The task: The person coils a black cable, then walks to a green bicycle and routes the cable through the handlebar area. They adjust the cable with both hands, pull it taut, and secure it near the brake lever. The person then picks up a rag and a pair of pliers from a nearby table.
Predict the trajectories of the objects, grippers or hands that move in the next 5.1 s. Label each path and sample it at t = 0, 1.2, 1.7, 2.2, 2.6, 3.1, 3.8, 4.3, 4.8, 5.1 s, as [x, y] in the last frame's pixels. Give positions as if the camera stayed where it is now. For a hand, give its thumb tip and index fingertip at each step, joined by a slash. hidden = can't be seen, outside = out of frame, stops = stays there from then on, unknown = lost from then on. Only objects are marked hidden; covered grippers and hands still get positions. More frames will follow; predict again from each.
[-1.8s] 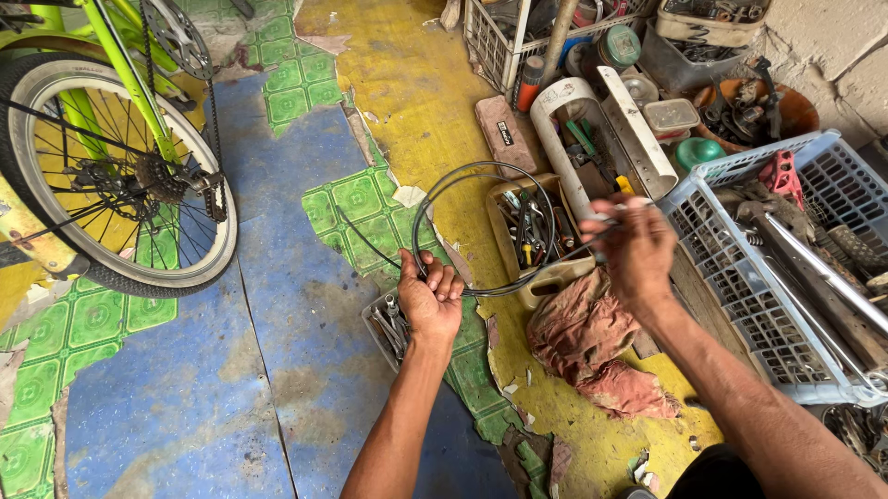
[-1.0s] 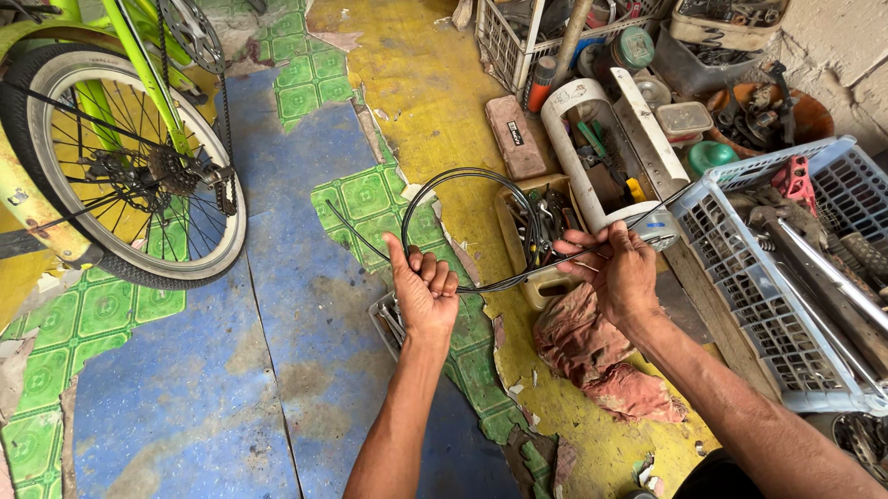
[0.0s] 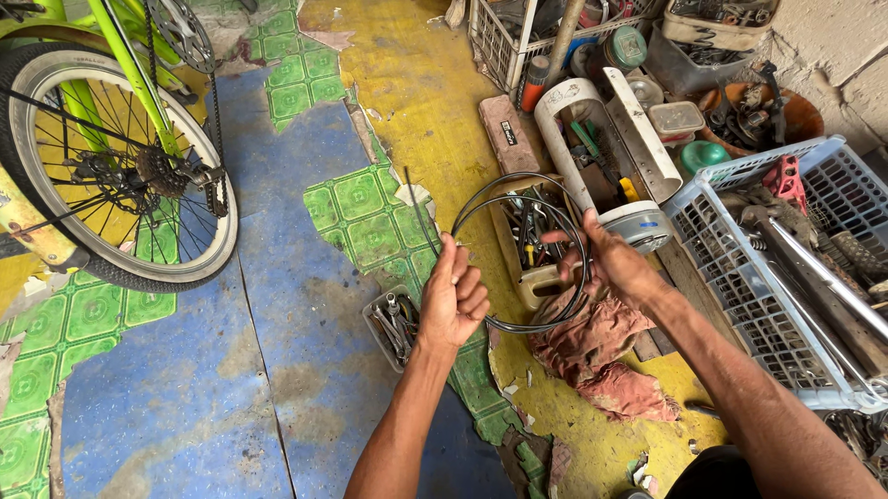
coiled black cable: [519, 254] [502, 256] [498, 237] [519, 260] [526, 263] [481, 243] [516, 261] [476, 237] [443, 225] [435, 229]
left hand: [440, 239]/[454, 277] [424, 228]/[436, 268] [420, 229]/[436, 267] [471, 251]/[460, 264] [462, 242]/[453, 280] [434, 234]/[437, 276] [468, 249]/[453, 286] [421, 245]/[434, 285] [385, 255]/[413, 287] [375, 257]/[406, 285]
right hand: [592, 211]/[547, 241] [571, 261]/[552, 257] [576, 228]/[563, 221] [583, 241]/[571, 223] [590, 229]/[580, 232] [585, 229]/[566, 220] [578, 230]/[569, 221] [642, 213]/[628, 216] [674, 208]/[654, 210] [667, 210]/[665, 181]

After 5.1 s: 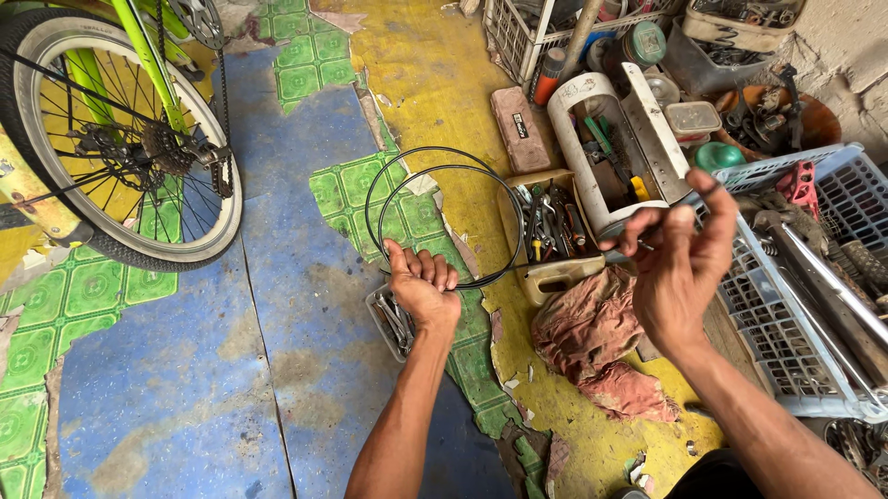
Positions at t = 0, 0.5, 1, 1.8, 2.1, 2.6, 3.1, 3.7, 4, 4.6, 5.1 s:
coiled black cable: [447, 219] [526, 253] [537, 263] [571, 287] [569, 284] [563, 309] [552, 316] [529, 331] [538, 328] [546, 319] [531, 328]
left hand: [382, 245]/[413, 275] [463, 226]/[455, 271] [479, 236]/[474, 276] [520, 260]/[510, 298] [518, 258]/[505, 295] [525, 259]/[522, 238] [517, 263]/[515, 262] [521, 277]/[516, 252] [534, 284]/[518, 263] [515, 277]/[515, 276] [519, 280]/[520, 284]
right hand: [686, 210]/[686, 180] [593, 271]/[561, 255] [598, 217]/[583, 206] [578, 242]/[566, 221] [595, 231]/[598, 207] [600, 225]/[605, 220] [608, 215]/[606, 214] [575, 237]/[567, 228] [578, 236]/[574, 222] [588, 227]/[585, 209] [566, 261]/[553, 252]

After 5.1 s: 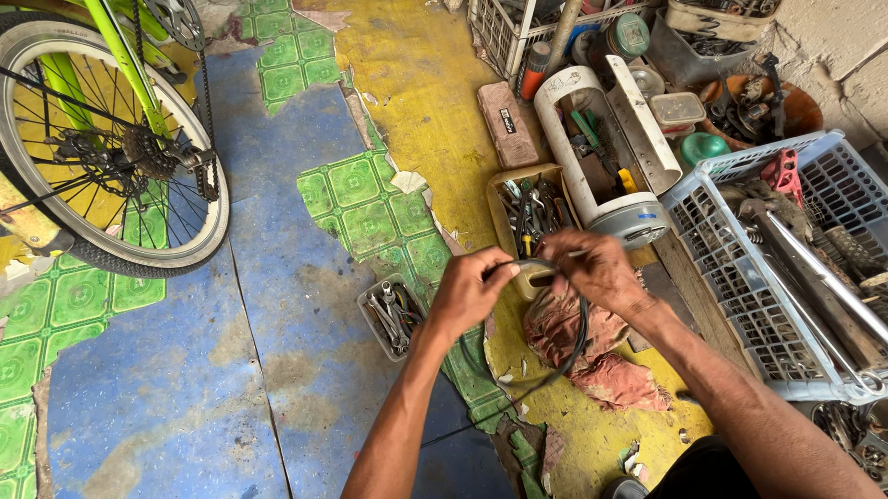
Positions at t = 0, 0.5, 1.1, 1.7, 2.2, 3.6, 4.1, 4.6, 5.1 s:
coiled black cable: [523, 323] [551, 344] [522, 299] [436, 214] [436, 216] [486, 211] [485, 207] [486, 218] [428, 200]
left hand: [510, 275]/[510, 279] [523, 273]/[527, 275] [508, 251]/[511, 256] [352, 215]/[368, 208] [358, 221]/[374, 216] [410, 235]/[431, 232] [414, 238]/[433, 231] [444, 253]/[456, 243] [369, 248]/[387, 242]
right hand: [555, 255]/[543, 246] [559, 266]/[554, 281] [546, 245]/[537, 238] [520, 292]/[532, 299] [531, 280]/[536, 294] [544, 253]/[536, 258] [548, 241]/[529, 252] [505, 277]/[495, 301] [518, 295]/[518, 298]

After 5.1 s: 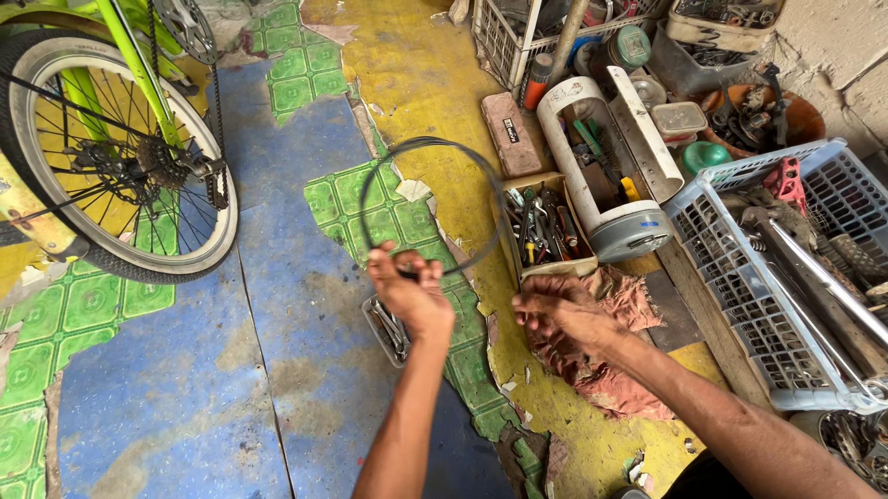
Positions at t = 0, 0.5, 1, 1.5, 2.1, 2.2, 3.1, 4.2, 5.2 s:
coiled black cable: [431, 208] [463, 213] [502, 216] [511, 218] [508, 232] [507, 229] [499, 331] [509, 283] [542, 278]
left hand: [373, 255]/[391, 249] [404, 259]/[424, 254] [444, 264]/[465, 260] [453, 270]/[471, 269] [449, 259]/[464, 262] [449, 259]/[463, 262] [518, 286]/[513, 274] [438, 227]/[442, 218] [426, 230]/[433, 247]
right hand: [521, 302]/[521, 305] [512, 290]/[519, 285] [541, 284]/[533, 269] [537, 271]/[535, 268] [539, 260]/[531, 273] [537, 260]/[529, 278] [531, 299]/[519, 296] [561, 249]/[552, 234] [586, 235]/[576, 225]

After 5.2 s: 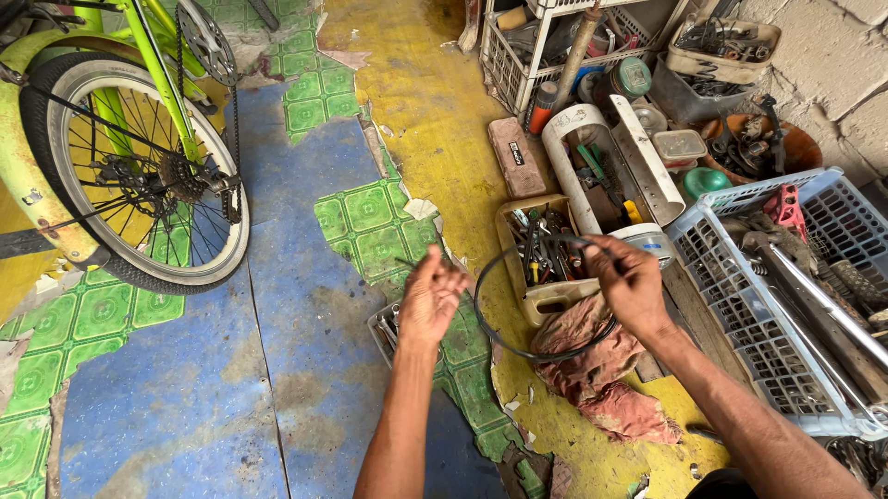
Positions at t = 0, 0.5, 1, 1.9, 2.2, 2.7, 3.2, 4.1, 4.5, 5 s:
coiled black cable: [547, 297] [531, 309] [549, 328] [541, 312] [545, 287] [554, 286] [538, 303] [536, 301] [513, 272] [494, 256]
left hand: [434, 247]/[440, 264] [473, 263]/[472, 266] [500, 306]/[505, 315] [467, 264]/[488, 258] [477, 264]/[482, 257] [462, 256]/[469, 256] [471, 279]/[468, 278] [442, 256]/[487, 263] [457, 261]/[463, 253] [435, 255]/[428, 238]
right hand: [590, 255]/[580, 245] [569, 280]/[556, 269] [566, 282]/[553, 273] [565, 269]/[559, 263] [593, 240]/[582, 244] [603, 239]/[593, 241] [578, 258]/[571, 251] [578, 256]/[572, 260] [570, 250]/[564, 250] [553, 267]/[545, 276]

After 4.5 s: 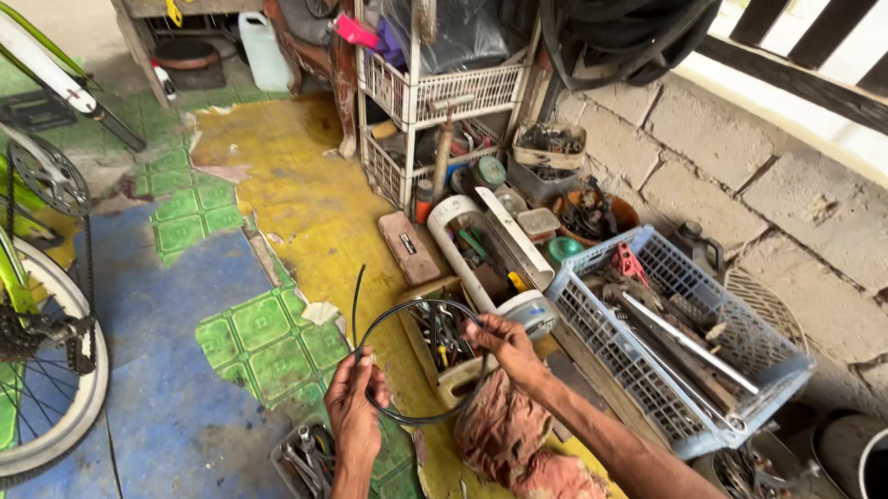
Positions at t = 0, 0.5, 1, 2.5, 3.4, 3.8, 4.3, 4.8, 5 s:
coiled black cable: [422, 360] [400, 349] [397, 335] [308, 439] [333, 122] [345, 32] outside outside outside
left hand: [363, 362]/[370, 352] [340, 360]/[331, 342] [376, 353]/[375, 346] [234, 442]/[243, 468] [263, 123]/[263, 146] [282, 53]/[283, 82] [270, 7]/[270, 32] outside outside
right hand: [471, 328]/[465, 329] [458, 349]/[453, 359] [463, 374]/[461, 377] outside [426, 134]/[422, 162] [425, 26]/[423, 62] outside/[379, 3] outside outside

